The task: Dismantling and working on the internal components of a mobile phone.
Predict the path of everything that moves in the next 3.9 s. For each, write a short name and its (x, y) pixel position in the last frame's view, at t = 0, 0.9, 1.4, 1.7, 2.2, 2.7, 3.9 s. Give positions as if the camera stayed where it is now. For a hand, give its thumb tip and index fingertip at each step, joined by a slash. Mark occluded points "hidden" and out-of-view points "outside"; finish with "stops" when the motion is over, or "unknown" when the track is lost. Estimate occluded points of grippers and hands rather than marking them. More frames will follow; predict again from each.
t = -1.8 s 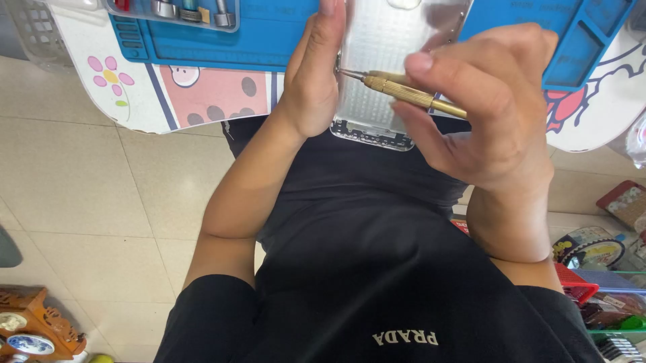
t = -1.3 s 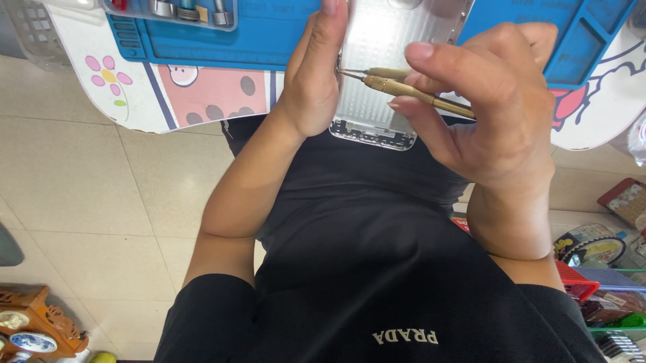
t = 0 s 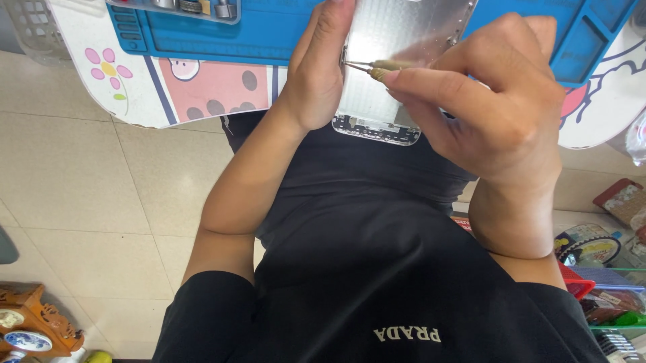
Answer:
silver phone back housing: (396, 45) (402, 46) (404, 47) (397, 41) (401, 41) (401, 40) (414, 34)
tapered brass screwdriver: (394, 78) (397, 81) (537, 80) (548, 41) (540, 40) (540, 42) (565, 44)
left hand: outside/(394, 17) (332, 6)/(389, 25) outside/(395, 26) outside outside outside outside
right hand: (411, 100)/(401, 80) (411, 94)/(412, 82) (530, 76)/(538, 46) (531, 55)/(551, 26) (527, 54)/(538, 29) (526, 48)/(538, 31) (555, 56)/(572, 33)

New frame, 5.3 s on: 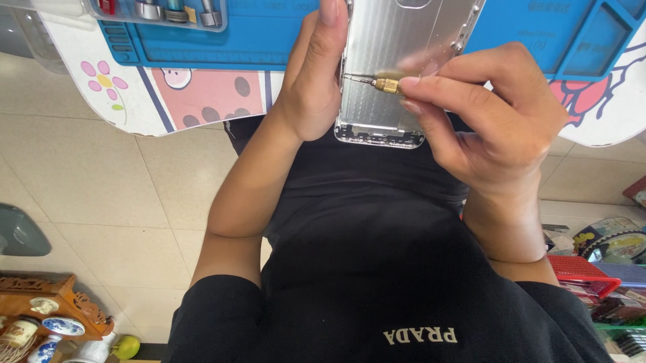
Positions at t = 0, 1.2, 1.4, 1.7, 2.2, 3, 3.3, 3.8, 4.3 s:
silver phone back housing: (399, 52) (390, 48) (387, 46) (382, 44) (382, 39) (383, 37) (385, 41) (405, 28) (492, 36)
tapered brass screwdriver: (396, 87) (404, 81) (402, 79) (407, 77) (403, 72) (389, 75) (386, 81) (448, 105) (570, 92)
left hand: (323, 15)/(419, 28) (322, 12)/outside (318, 12)/outside (314, 6)/(401, 17) outside/(374, 2) outside outside (375, 9)/outside (458, 71)/outside
right hand: (412, 98)/(417, 88) (421, 102)/(422, 69) (415, 99)/(418, 60) (419, 100)/(436, 43) (393, 72)/(424, 9) (396, 93)/(403, 40) (376, 83)/(387, 48) (441, 115)/(468, 90) (564, 100)/(572, 79)

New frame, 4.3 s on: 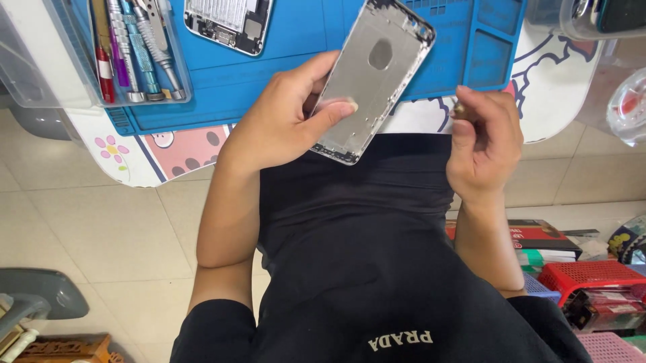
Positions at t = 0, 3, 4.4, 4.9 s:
tapered brass screwdriver: (461, 109) (473, 14) hidden hidden
left hand: (352, 108)/(359, 55) (357, 128)/(345, 57) unknown
right hand: (457, 116)/(461, 99) outside outside outside

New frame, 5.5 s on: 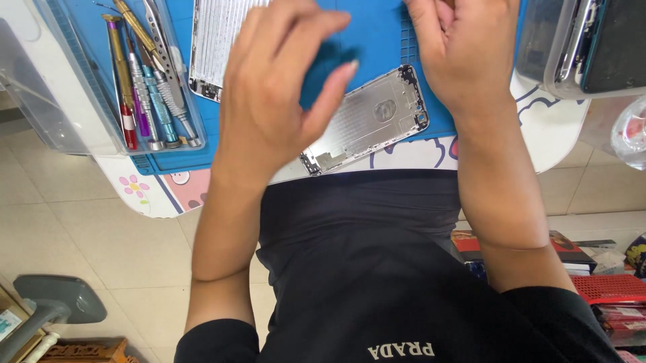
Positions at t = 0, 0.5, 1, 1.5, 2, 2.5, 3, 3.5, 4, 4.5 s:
silver phone back housing: (363, 119) (363, 119) (345, 131) (345, 132) (346, 130) (353, 130) (361, 119) stops
tapered brass screwdriver: hidden (388, 76) (370, 103) (358, 109) (359, 108) (396, 101) (445, 40) outside stops
gold screwdriver with black band: hidden (457, 45) hidden hidden hidden hidden hidden (486, 70) outside outside
left hand: (343, 78)/(334, 26) (342, 186)/(318, 108) (341, 179)/(313, 112) (339, 177)/(313, 118) (339, 175)/(314, 117) (345, 180)/(318, 120) (323, 119)/(320, 89) (322, 102)/(321, 81) (312, 106)/(313, 87) (312, 107)/(315, 87)
right hand: outside/(437, 23) (372, 78)/(377, 73) (374, 103)/(374, 96) (365, 106)/(363, 99) (367, 106)/(364, 99) (388, 97)/(397, 101) (457, 76)/(484, 67) (452, 71)/(491, 25) outside (441, 3)/outside

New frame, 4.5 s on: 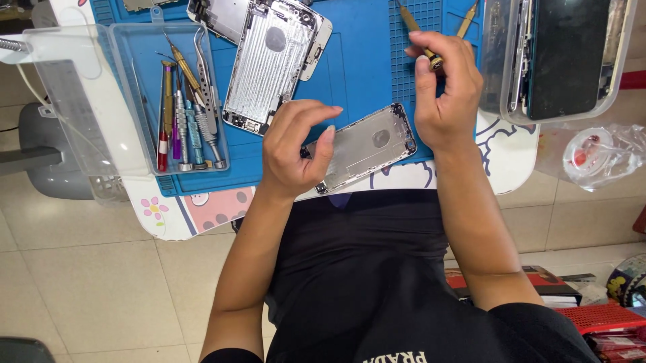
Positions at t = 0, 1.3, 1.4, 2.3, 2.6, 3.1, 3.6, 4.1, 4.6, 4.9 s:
gold screwdriver with black band: (420, 37) (412, 128) (412, 129) (409, 131) (409, 131) (406, 131) (429, 126) (403, 145) (392, 149) (395, 150)
left hand: (332, 127)/(334, 112) (359, 140)/(346, 122) (359, 135)/(347, 121) (355, 136)/(348, 128) (357, 137)/(348, 128) (359, 142)/(347, 124) (345, 132)/(349, 119) (345, 133)/(350, 118) (342, 127)/(352, 113) (344, 130)/(350, 119)
right hand: (420, 57)/(414, 38) (451, 135)/(434, 123) (450, 134)/(432, 121) (445, 139)/(429, 126) (445, 138)/(429, 124) (445, 139)/(429, 124) (444, 134)/(451, 127) (408, 150)/(413, 142) (395, 152)/(398, 147) (401, 153)/(403, 148)

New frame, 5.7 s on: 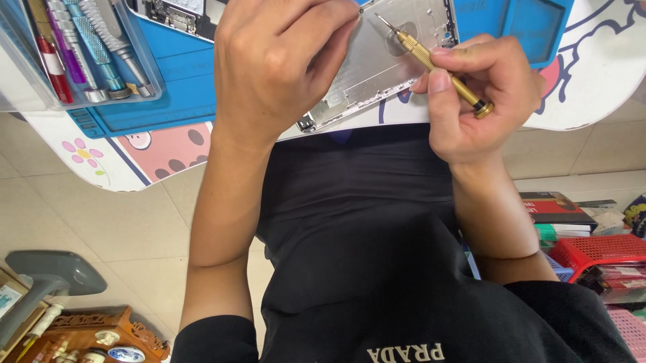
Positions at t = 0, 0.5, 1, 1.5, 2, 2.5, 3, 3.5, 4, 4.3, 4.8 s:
tiny metal bracket: (360, 11) (363, 11) (364, 10) (365, 10) (371, 9) (371, 12) (370, 15) (369, 15) (366, 28) (366, 29) (368, 18)
left hand: (339, 24)/(346, 13) (339, 25)/(351, 11) (345, 20)/(358, 2) (349, 14)/(361, 2) (342, 17)/(359, 8) (351, 15)/(366, 4) (344, 19)/(357, 6) (330, 51)/(350, 25) (338, 41)/(343, 32) (343, 42)/(339, 38) (341, 32)/(342, 28)
right hand: (442, 66)/(448, 58) (436, 66)/(441, 58) (426, 65)/(432, 56) (427, 64)/(432, 55) (432, 61)/(439, 53) (434, 60)/(439, 54) (429, 64)/(432, 57) (439, 61)/(446, 54) stops

